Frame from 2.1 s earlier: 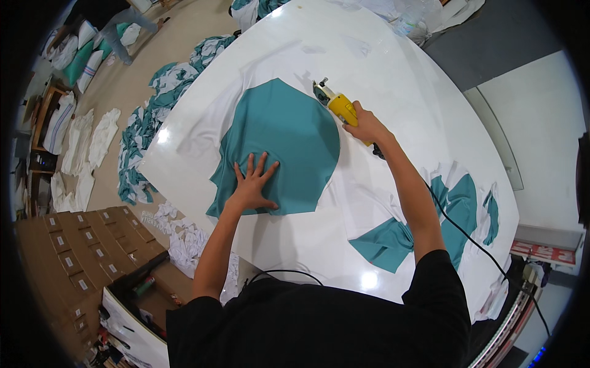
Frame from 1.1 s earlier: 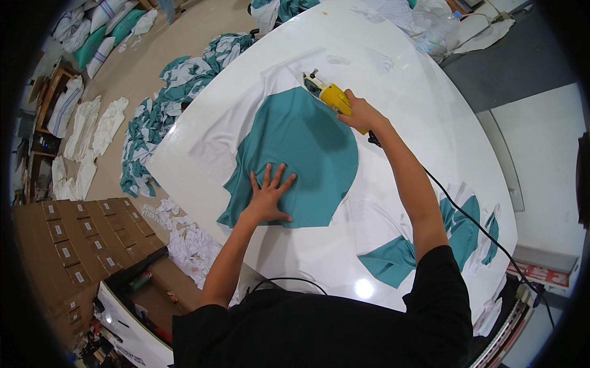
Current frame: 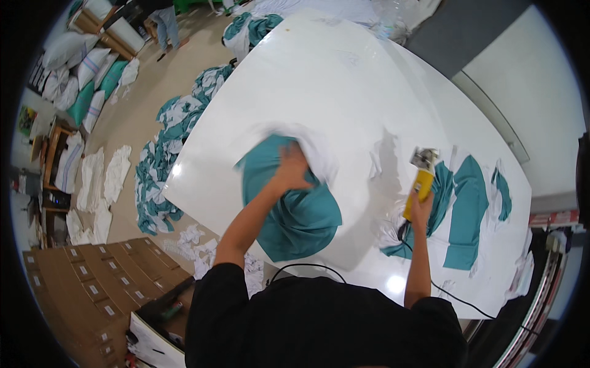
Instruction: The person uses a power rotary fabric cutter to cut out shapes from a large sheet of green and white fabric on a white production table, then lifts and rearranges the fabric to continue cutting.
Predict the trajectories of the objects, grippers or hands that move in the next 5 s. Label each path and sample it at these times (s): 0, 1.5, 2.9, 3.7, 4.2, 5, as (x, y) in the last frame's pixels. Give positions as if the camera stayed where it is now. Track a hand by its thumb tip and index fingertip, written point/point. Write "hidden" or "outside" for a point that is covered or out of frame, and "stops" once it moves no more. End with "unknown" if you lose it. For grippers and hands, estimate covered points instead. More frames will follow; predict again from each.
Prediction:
yellow rotary fabric cutter: (422, 182) (377, 254) (349, 240) (352, 182) (352, 151) (352, 123)
teal fabric sleeve panel: (289, 198) (299, 168) hidden (297, 175) (297, 172) (300, 169)
left hand: (312, 188)/(307, 157) (303, 235)/(306, 193) unknown
right hand: (414, 192)/(423, 190) (368, 271)/(383, 262) (341, 256)/(357, 251) (346, 199)/(362, 193) (346, 166)/(363, 160) (345, 136)/(363, 130)

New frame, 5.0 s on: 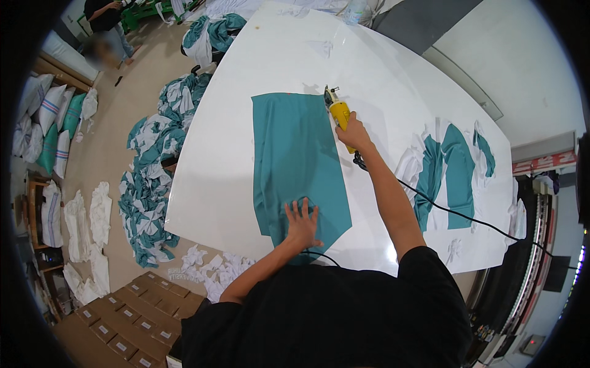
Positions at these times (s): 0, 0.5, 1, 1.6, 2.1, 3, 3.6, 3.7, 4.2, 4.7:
yellow rotary fabric cutter: (340, 113) (338, 110) (338, 101) (367, 177) (391, 228) (435, 272) (449, 219) (448, 205) (446, 210) (438, 242)
teal fabric sleeve panel: (299, 169) (299, 167) (298, 163) (302, 190) hidden hidden hidden hidden hidden hidden
white fabric sheet with two teal panels: (443, 178) (443, 178) (443, 178) (443, 178) (443, 178) (440, 184) (406, 155) (412, 156) (421, 165) (410, 184)
right hand: (337, 128)/(352, 118) (333, 124)/(349, 116) (332, 112)/(351, 106) (362, 186)/(370, 185) (383, 237)/(388, 237) (429, 275)/(429, 278) (446, 223)/(447, 223) (445, 211)/(447, 211) (446, 213)/(442, 214) (435, 247)/(437, 246)

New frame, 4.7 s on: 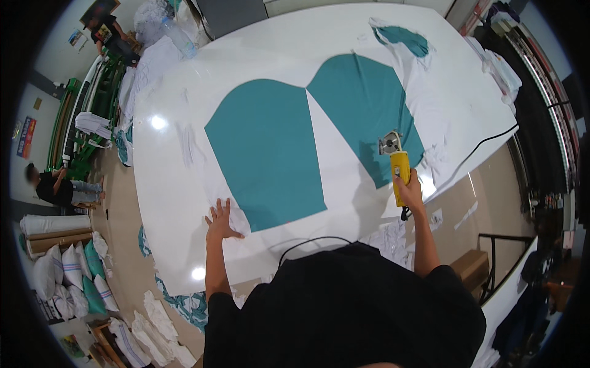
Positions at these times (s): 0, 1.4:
yellow rotary fabric cutter: (399, 167) (346, 221)
white fabric sheet with two teal panels: (315, 138) (311, 153)
right hand: (396, 176)/(403, 171) (345, 238)/(357, 224)

